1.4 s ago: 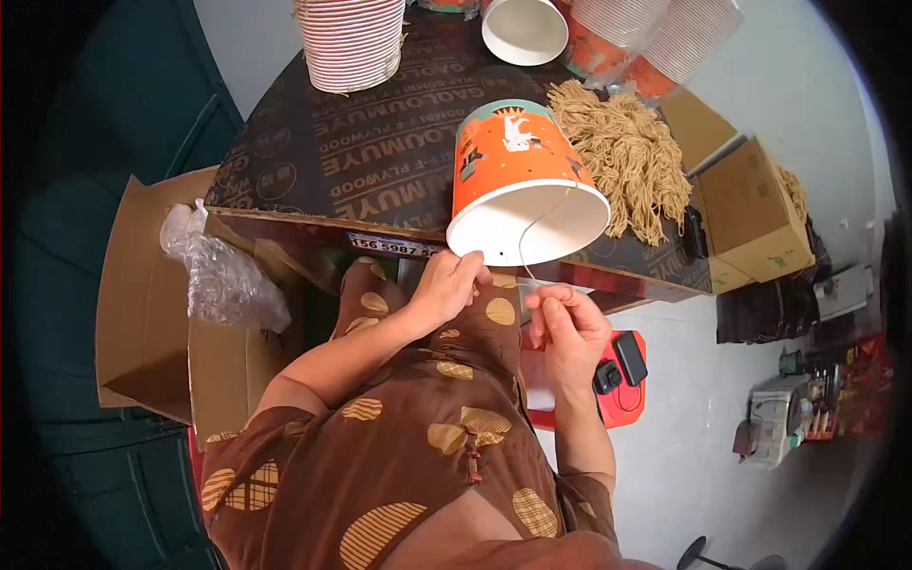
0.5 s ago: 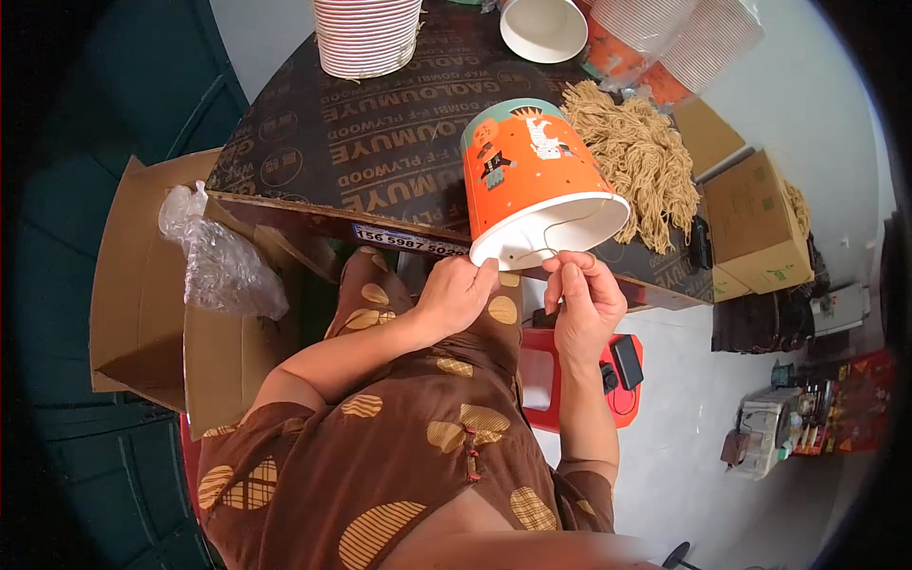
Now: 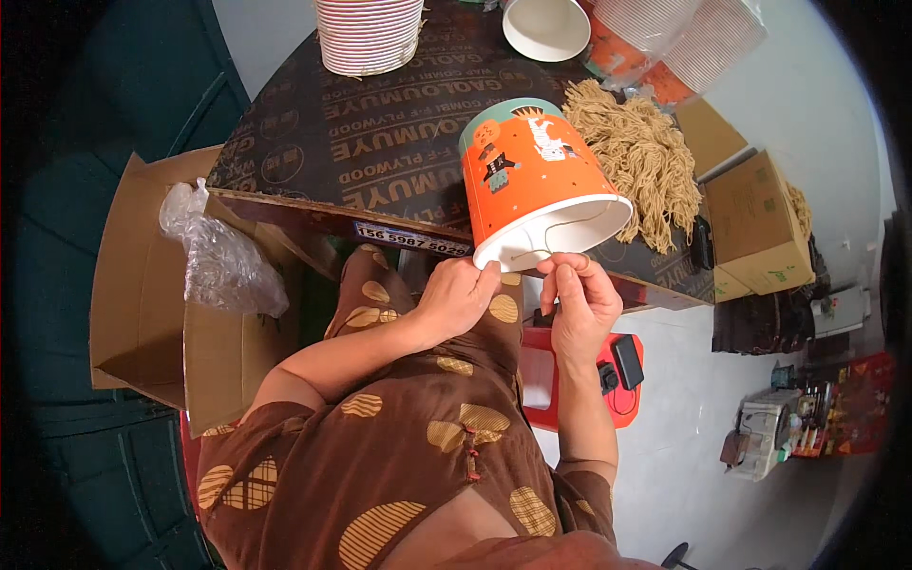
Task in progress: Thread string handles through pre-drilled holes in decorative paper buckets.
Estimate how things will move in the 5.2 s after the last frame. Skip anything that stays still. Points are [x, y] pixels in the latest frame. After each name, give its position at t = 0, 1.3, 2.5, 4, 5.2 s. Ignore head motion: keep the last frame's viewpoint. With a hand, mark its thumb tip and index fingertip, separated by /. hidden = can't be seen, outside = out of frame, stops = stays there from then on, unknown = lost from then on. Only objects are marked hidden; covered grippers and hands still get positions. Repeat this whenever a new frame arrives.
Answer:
orange Halloween paper bucket: [539, 185] [541, 185] [346, 93] [433, 95] [539, 186]
tan twine string: [549, 241] [538, 251] [411, 198] [431, 239] [542, 323]
left hand: [493, 263]/[488, 289] [494, 264]/[487, 288] [364, 153]/[400, 171] [438, 175]/[465, 216] [505, 270]/[509, 249]
right hand: [563, 266]/[554, 256] [534, 279]/[535, 282] [505, 335]/[493, 328] [531, 305]/[520, 312] [548, 297]/[559, 277]

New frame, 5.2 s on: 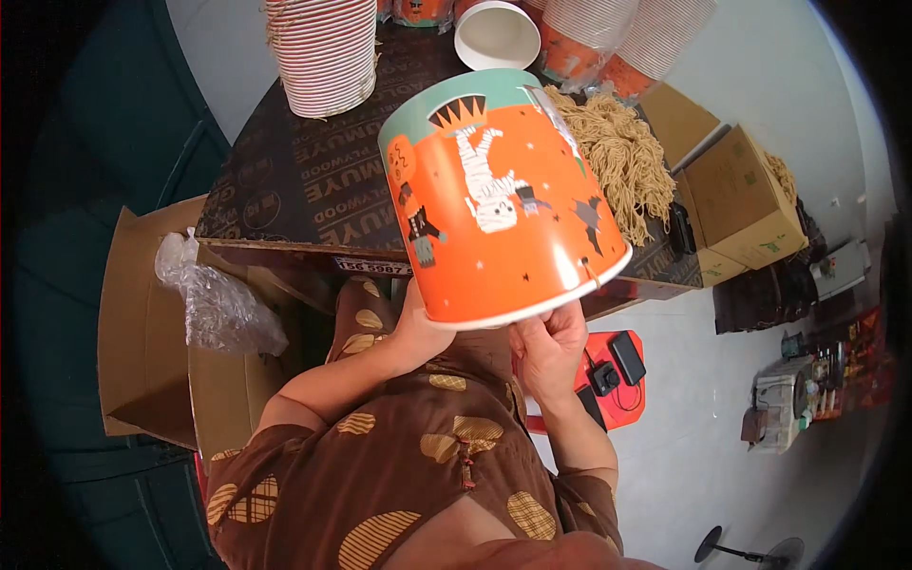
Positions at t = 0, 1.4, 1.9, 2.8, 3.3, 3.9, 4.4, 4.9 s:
orange Halloween paper bucket: [502, 199] [521, 219] [538, 222] [426, 179] [449, 187] [458, 187] [447, 194] [497, 199]
tan twine string: [522, 331] hidden [485, 354] [412, 263] [422, 285] [426, 286] [429, 258] [482, 245]
left hand: [479, 285]/[481, 264] [499, 324]/[493, 291] [489, 303]/[491, 294] [442, 246]/[432, 301] [444, 258]/[425, 320] [454, 262]/[430, 325] [460, 267]/[483, 299] [471, 278]/[486, 298]
right hand: [523, 305]/[532, 284] [522, 298]/[523, 272] [519, 290]/[514, 276] [495, 304]/[493, 298] [496, 289]/[495, 284] unknown

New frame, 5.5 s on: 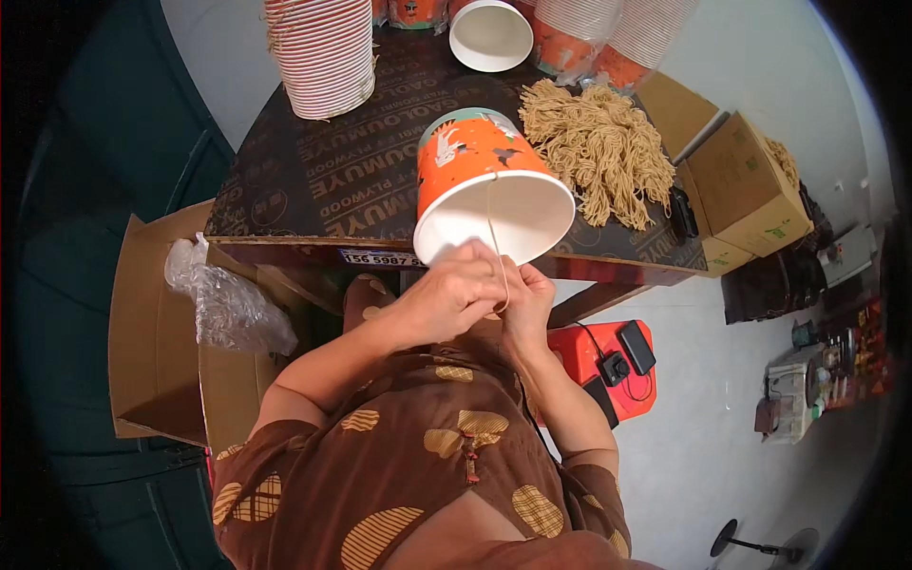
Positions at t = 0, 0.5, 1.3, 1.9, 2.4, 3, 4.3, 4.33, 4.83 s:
orange Halloween paper bucket: [490, 188] [479, 186] [477, 173] [492, 175] [503, 177] stops
tan twine string: [497, 254] [479, 234] [479, 218] [490, 221] [508, 224] [506, 221] [482, 227] stops
left hand: [494, 302]/[511, 298] [474, 252]/[480, 247] [482, 239]/[483, 229] [484, 240]/[489, 236] [496, 245]/[489, 245] [493, 243]/[490, 253] [507, 245]/[502, 255] [505, 244]/[501, 254] [501, 237]/[497, 248]
right hand: [504, 255]/[499, 282] [494, 258]/[488, 284] [504, 250]/[501, 272] [511, 268]/[511, 260] [514, 266]/[515, 258] [516, 262]/[522, 264] [451, 367]/[436, 363] [461, 353]/[450, 345] [513, 257]/[515, 242]

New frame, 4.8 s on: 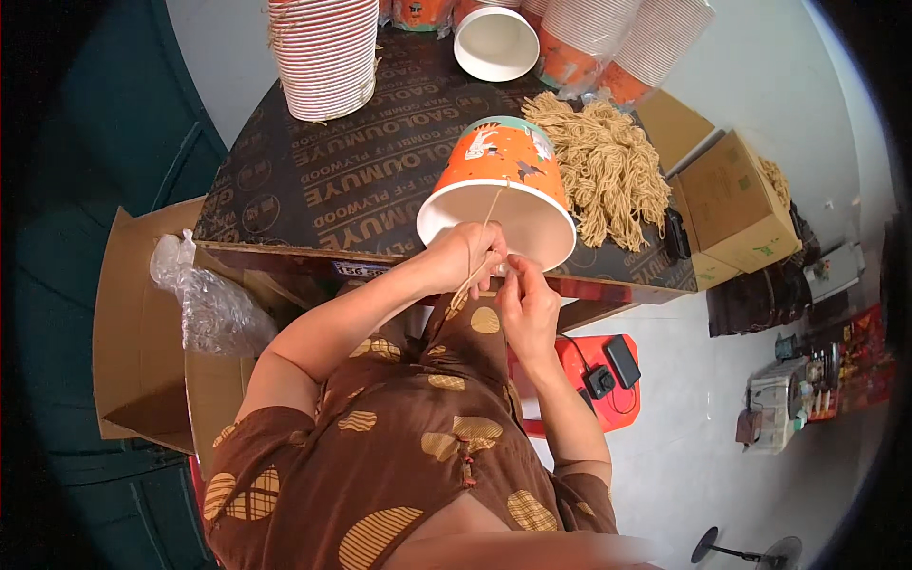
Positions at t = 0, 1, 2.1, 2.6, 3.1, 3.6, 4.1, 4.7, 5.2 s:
tan twine string: [477, 242] [488, 234] [474, 236] [478, 234] [467, 238] [467, 239] [480, 242] [462, 269] [466, 228]
left hand: [497, 254]/[493, 264] [498, 254]/[493, 256] [486, 269]/[487, 267] [479, 265]/[492, 251] [477, 273]/[481, 261] [477, 277]/[483, 266] [475, 273]/[478, 267] [462, 273]/[466, 263] [471, 262]/[468, 261]
right hand: [508, 274]/[511, 259] [503, 271]/[507, 270] [509, 273]/[514, 258] [501, 274]/[508, 264] [501, 279]/[504, 256] [496, 280]/[498, 266] [494, 281]/[502, 275] [496, 290]/[500, 275] [505, 270]/[515, 260]

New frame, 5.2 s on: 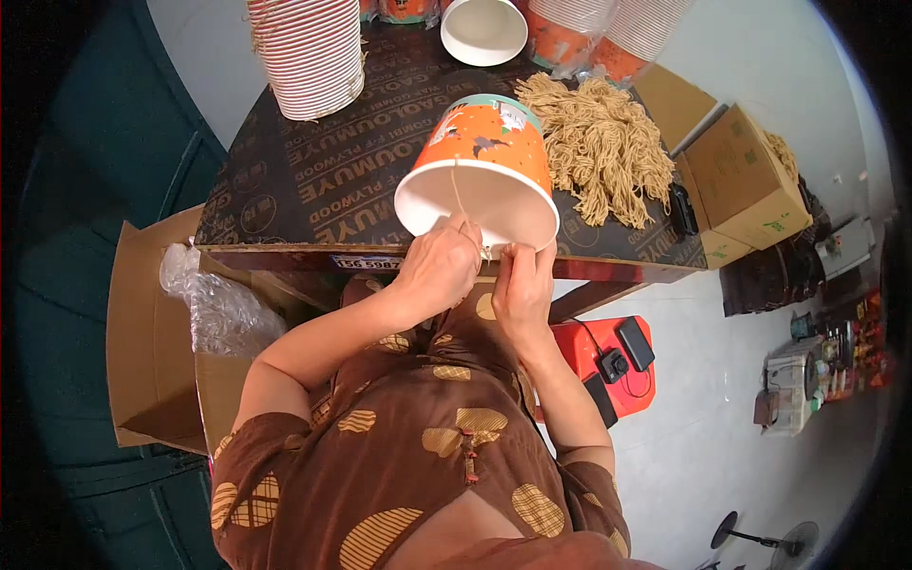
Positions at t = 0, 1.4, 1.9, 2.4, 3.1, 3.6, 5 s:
tan twine string: [463, 214] [468, 219] [471, 221] [480, 220] [474, 221] [455, 251] [438, 249]
left hand: [470, 248]/[467, 246] [480, 243]/[470, 245] [502, 236]/[497, 245] [501, 242]/[494, 248] [481, 182]/[486, 212] [422, 244]/[419, 225] [464, 254]/[474, 262]
right hand: [506, 254]/[515, 243] [513, 267]/[520, 253] [513, 268]/[521, 243] [514, 274]/[519, 243] [512, 267]/[517, 244] [511, 266]/[517, 244] [509, 267]/[512, 263]

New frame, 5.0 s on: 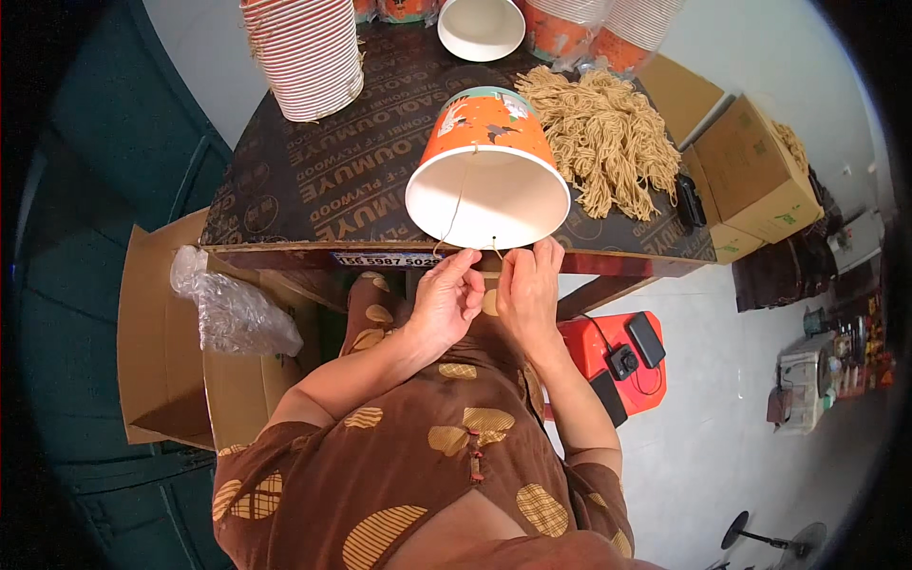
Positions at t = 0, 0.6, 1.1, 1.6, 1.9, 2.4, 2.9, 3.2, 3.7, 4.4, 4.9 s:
tan twine string: [439, 245] [436, 243] [441, 223] [453, 204] [487, 205] [504, 225] [520, 223] [516, 228] [518, 222] [472, 189] [456, 187]
left hand: [465, 250]/[477, 258] [470, 252]/[474, 257] [491, 244]/[484, 240] [496, 242]/[496, 239] [500, 242]/[498, 238] [504, 236]/[506, 236] [513, 222]/[513, 223] [508, 224]/[509, 226] [511, 219]/[509, 220] [503, 221]/[506, 222] [490, 225]/[490, 229]
right hand: [511, 263]/[514, 258] [511, 263]/[514, 258] [510, 264]/[518, 252] [512, 267]/[520, 250] [510, 273]/[519, 255] [517, 266]/[524, 257] [521, 245]/[526, 245] [520, 254]/[526, 251] [514, 250]/[522, 246] [515, 250]/[517, 239] [505, 249]/[508, 241]

